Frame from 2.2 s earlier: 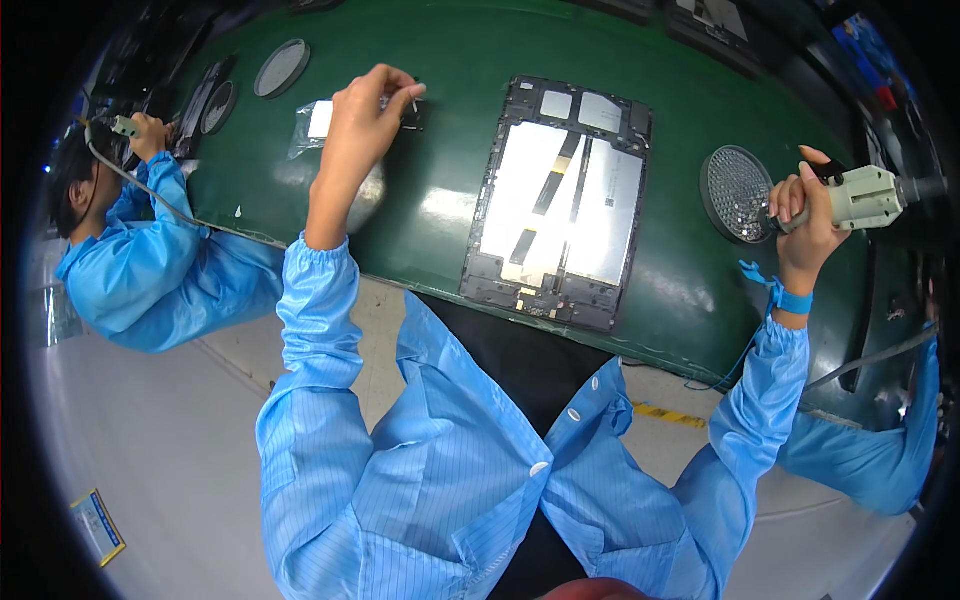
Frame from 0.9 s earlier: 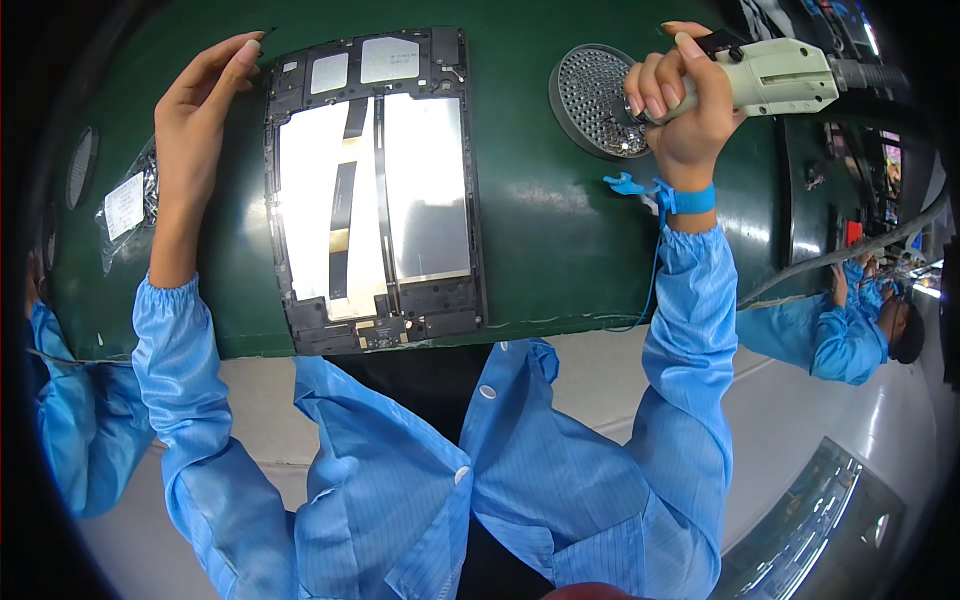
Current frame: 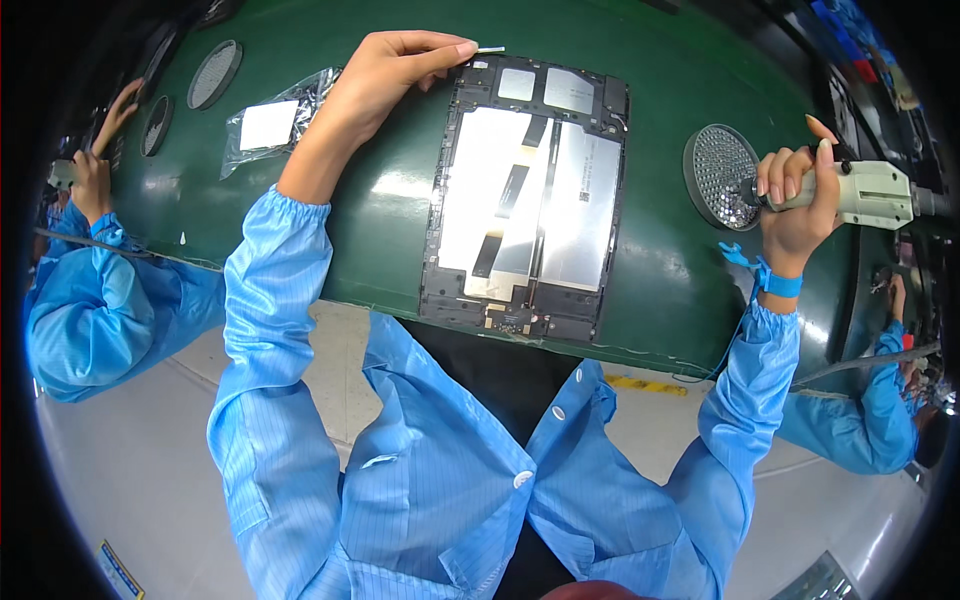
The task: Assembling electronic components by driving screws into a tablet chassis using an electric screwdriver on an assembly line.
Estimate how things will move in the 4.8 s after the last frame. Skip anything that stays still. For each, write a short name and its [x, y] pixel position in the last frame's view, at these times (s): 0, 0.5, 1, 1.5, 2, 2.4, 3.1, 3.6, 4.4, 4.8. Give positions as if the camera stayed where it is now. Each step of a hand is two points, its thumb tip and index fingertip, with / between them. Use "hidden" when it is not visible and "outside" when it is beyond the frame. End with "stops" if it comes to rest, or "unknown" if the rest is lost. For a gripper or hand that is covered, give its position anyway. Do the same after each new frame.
pale green electric screwdriver: [866, 193] [866, 192] [694, 10] [653, 16] [657, 17] [618, 14] [576, 107] [557, 151] [527, 161] hidden
open tablet chassis: [526, 199] [530, 203] [579, 294] [561, 300] [560, 302] [563, 302] [576, 299] [579, 306] [568, 309] [564, 313]
left hand: [471, 57]/[471, 53] [482, 64]/[483, 62] [520, 145]/[531, 135] [516, 145]/[524, 139] [515, 146]/[524, 143] [518, 143]/[528, 137] [524, 140]/[518, 136] [507, 139]/[500, 135] [462, 121]/[466, 110] [480, 136]/[482, 125]
right hand: [828, 148]/[800, 111] [821, 146]/[801, 115] [561, 5]/[535, 14] [646, 25]/[590, 14] [640, 14]/outside [496, 5]/[496, 38] [786, 68]/[501, 15] [542, 39]/outside [462, 47]/[452, 45] [474, 51]/[472, 69]

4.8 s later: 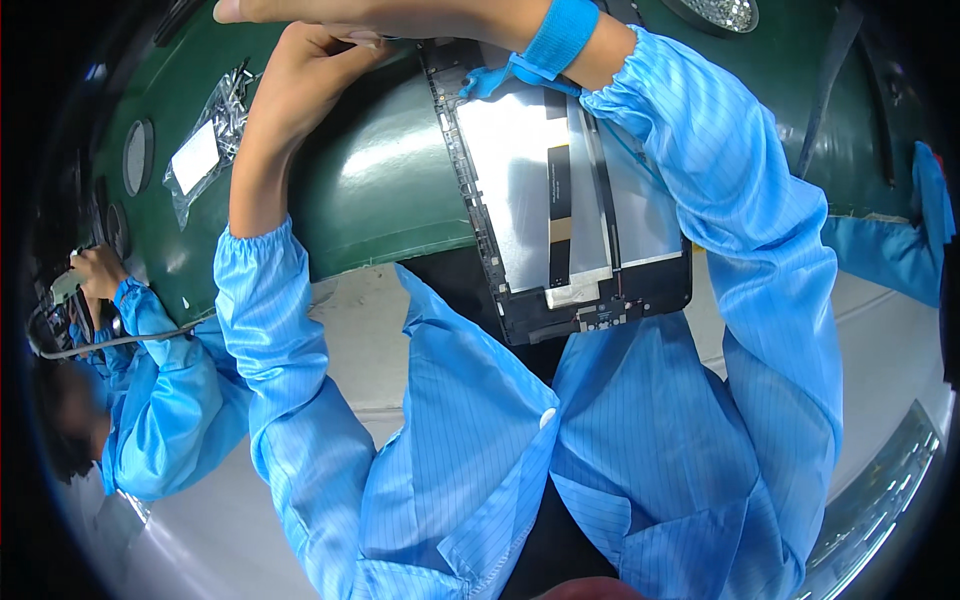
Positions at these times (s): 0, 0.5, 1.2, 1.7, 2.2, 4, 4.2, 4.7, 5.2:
open tablet chassis: [567, 187] [573, 186] [587, 178] [538, 61] hidden hidden hidden hidden hidden
open tablet chassis: hidden hidden hidden hidden hidden hidden outside [591, 86] [591, 86]
left hand: [382, 55]/[384, 45] [386, 51]/[395, 41] [581, 327]/[531, 201] [537, 246]/[460, 139] unknown
right hand: outside/[270, 3] outside outside unknown

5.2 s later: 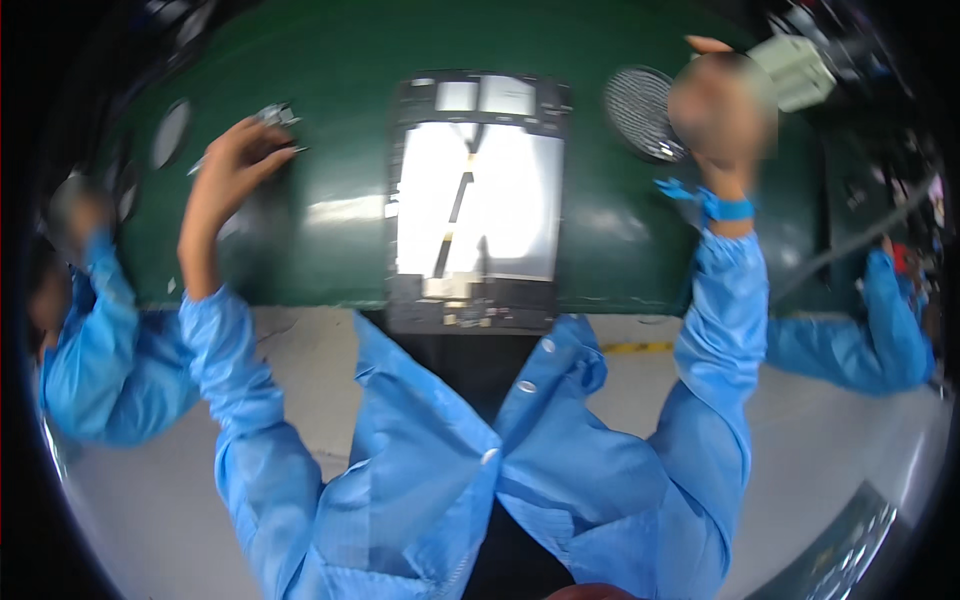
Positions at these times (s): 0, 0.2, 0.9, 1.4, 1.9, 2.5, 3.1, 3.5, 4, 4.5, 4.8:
pale green electric screwdriver: [787, 72] [789, 74] [769, 58] [772, 62] [773, 64] [772, 64] [792, 73] [739, 22] outside outside outside
open tablet chassis: [478, 199] [478, 199] [478, 199] [478, 199] [478, 199] [478, 199] [484, 203] [500, 239] [499, 267] [487, 264] [488, 265]
small metal bracket: hidden hidden [325, 33] [302, 30] [342, 43] [436, 63] [433, 71] hidden hidden hidden hidden
left hand: [286, 152]/[284, 144] [252, 128]/[252, 116] [321, 43]/[329, 35] [316, 50]/[314, 42] [333, 52]/[337, 37] [405, 66]/[418, 60] [416, 77]/[420, 66] [418, 114]/[427, 108] [438, 129]/[455, 125] [428, 131]/[447, 127] [428, 130]/[444, 128]
right hand: [706, 63]/[693, 40] [714, 63]/[695, 38] [694, 34]/[682, 24] [702, 41]/[687, 30] [706, 41]/[689, 31] [717, 35]/[693, 18] [726, 44]/[699, 16] [654, 10]/outside outside outside outside/[357, 12]

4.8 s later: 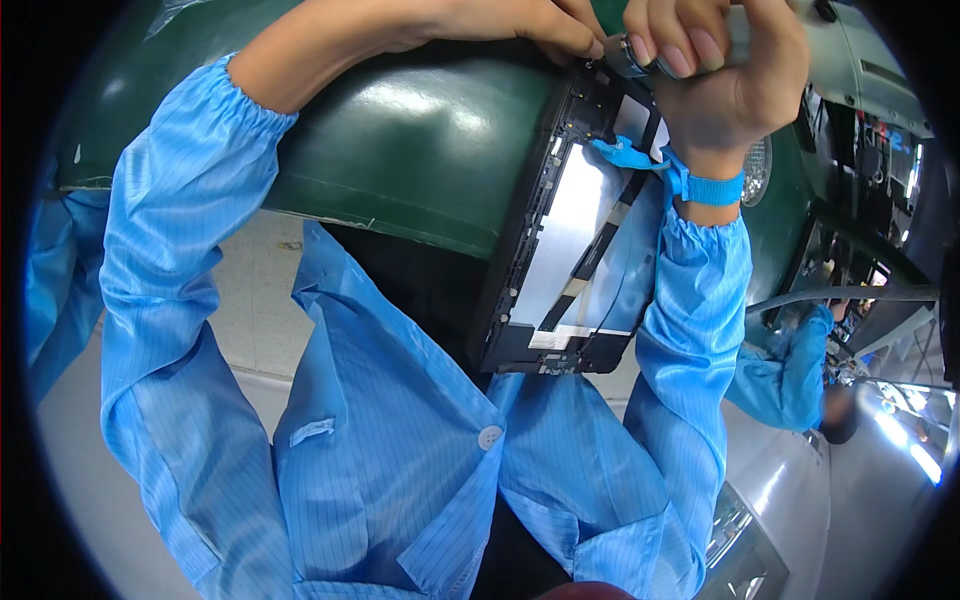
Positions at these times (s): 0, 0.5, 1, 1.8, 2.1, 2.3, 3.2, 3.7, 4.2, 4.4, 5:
pale green electric screwdriver: [855, 63] [829, 68] [852, 82] [885, 207] [858, 225] [847, 224] [841, 205] [846, 225] stops
open tablet chassis: [578, 225] [583, 226] [595, 231] [713, 62] outside hidden outside outside hidden hidden hidden
open tablet chassis: hidden hidden hidden hidden hidden hidden hidden [593, 141] [574, 136] stops
left hand: [603, 46]/[598, 50] [595, 43]/[594, 46] [591, 59]/[573, 20] [580, 135]/[640, 30] outside outside unknown

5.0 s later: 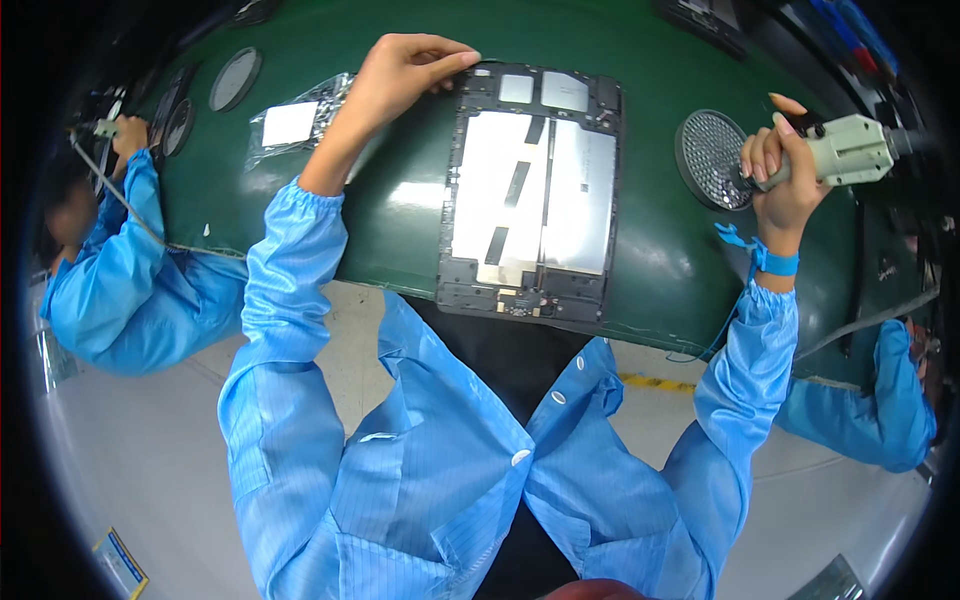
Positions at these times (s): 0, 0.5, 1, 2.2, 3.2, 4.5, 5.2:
pale green electric screwdriver: [843, 151] [847, 144] [833, 123] [833, 124] outside outside outside
open tablet chassis: [533, 192] [526, 199] [544, 232] [560, 239] [563, 242] [562, 243] [538, 239]
small metal bracket: [489, 60] [480, 64] [503, 94] [511, 99] hidden hidden hidden
left hand: [473, 62]/[472, 57] [467, 66]/[471, 68] [488, 93]/[495, 96] [494, 94]/[505, 96] [513, 92]/[526, 109] [518, 93]/[523, 114] [500, 100]/[489, 81]
right hand: [784, 121]/[770, 92] [788, 109]/[779, 94] [774, 88]/[763, 74] [784, 91]/[757, 60] outside outside/[526, 25] outside

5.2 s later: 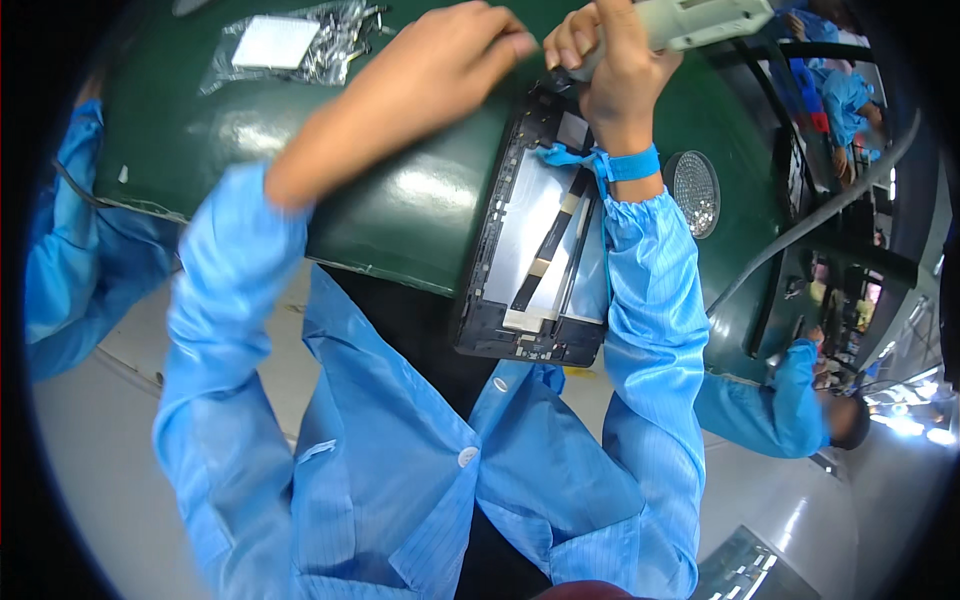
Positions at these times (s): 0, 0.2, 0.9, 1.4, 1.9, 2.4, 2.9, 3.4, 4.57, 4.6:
pale green electric screwdriver: [698, 18] [784, 79] [800, 221] [794, 240] [796, 261] [782, 227] [792, 233] [794, 228] [802, 231] [804, 230]
open tablet chassis: [543, 232] [563, 237] [648, 88] [697, 65] outside outside outside hidden hidden hidden
open tablet chassis: hidden outside outside outside outside outside [554, 167] [536, 192] stops
left hand: [544, 89]/[530, 65] [510, 372]/[541, 270] [577, 134]/[614, 75] [651, 91]/[666, 43] outside outside [521, 186]/[479, 159] [600, 181]/[641, 133] [656, 212]/[701, 132] [665, 209]/[712, 127]
right hand: outside [712, 22]/[695, 3] [769, 186]/[768, 171] [767, 204]/[769, 191] [771, 217]/[773, 205] [752, 192]/[755, 179] [763, 197]/[765, 179] [762, 192]/[765, 178] stops

